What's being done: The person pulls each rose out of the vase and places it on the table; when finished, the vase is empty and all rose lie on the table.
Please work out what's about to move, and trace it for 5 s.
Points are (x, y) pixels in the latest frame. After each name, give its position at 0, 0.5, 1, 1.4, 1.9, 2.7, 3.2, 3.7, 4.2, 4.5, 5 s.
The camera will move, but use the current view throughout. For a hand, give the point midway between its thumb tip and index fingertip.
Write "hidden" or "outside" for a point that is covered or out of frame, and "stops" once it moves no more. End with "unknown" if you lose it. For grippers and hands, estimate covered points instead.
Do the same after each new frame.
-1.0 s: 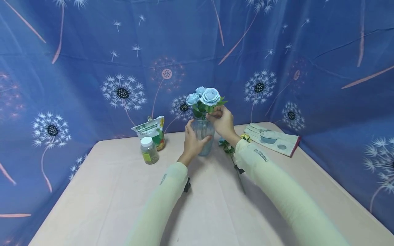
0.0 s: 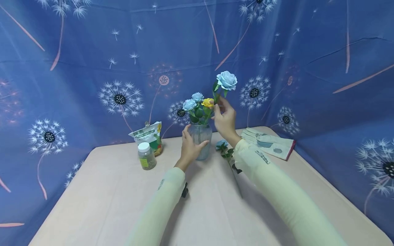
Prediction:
light blue rose: (227, 81) (250, 67) (249, 65) (247, 78) (255, 85) (258, 122) (263, 132) (268, 139) (266, 143) (266, 146) (264, 148)
right hand: (218, 98) (232, 90) (235, 94) (236, 109) (250, 118) (264, 151) (273, 158) (279, 163) (278, 165) (278, 168) (277, 169)

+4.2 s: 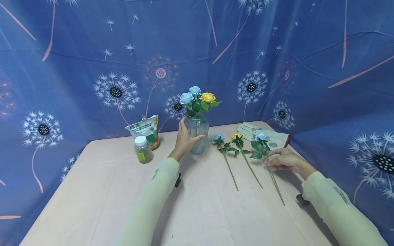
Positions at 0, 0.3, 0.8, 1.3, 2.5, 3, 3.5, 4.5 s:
light blue rose: (262, 138) (262, 141) (260, 143) (258, 143) (252, 140) stops
right hand: (273, 159) (273, 163) (272, 163) (271, 163) (269, 160) (267, 148) (248, 144) (220, 127)

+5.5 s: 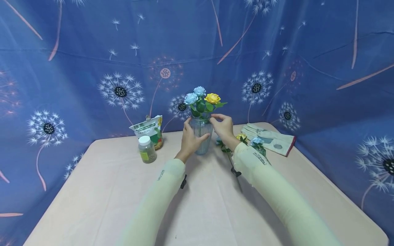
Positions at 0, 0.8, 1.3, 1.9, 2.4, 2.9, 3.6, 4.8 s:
yellow rose: (213, 99) (213, 99) (211, 99) (219, 85) (229, 69) (232, 66) (247, 48) (228, 110)
right hand: (214, 116) (210, 113) (210, 111) (215, 98) (221, 85) (223, 86) (232, 79) (230, 131)

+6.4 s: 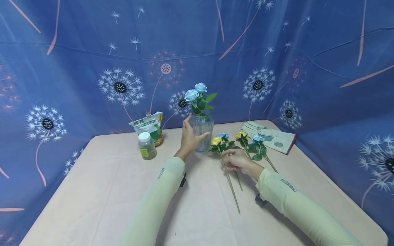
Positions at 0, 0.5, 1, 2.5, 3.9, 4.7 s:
right hand: (225, 158) (224, 159) (222, 160) (226, 151) (213, 112) (207, 109)

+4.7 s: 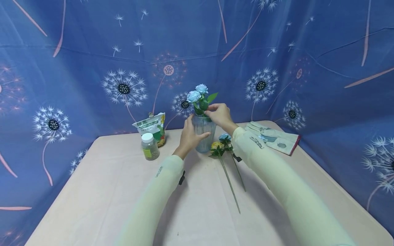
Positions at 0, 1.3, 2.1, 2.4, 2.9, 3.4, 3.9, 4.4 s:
light blue rose: (193, 97) (196, 94) (206, 88) (206, 97) (202, 103) (208, 103) (219, 82) (232, 41)
right hand: (209, 110) (209, 108) (215, 100) (209, 111) (212, 116) (209, 116) (217, 97) (239, 79)

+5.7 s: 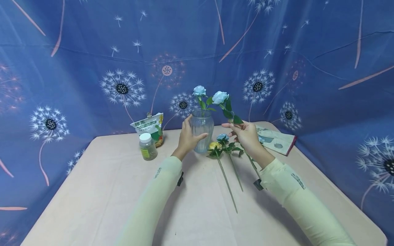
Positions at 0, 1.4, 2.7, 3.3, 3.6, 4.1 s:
light blue rose: (220, 98) (215, 134) (203, 155) (203, 155) (200, 157) (200, 157)
right hand: (232, 122) (222, 161) (215, 175) (221, 171) (224, 166) (223, 148)

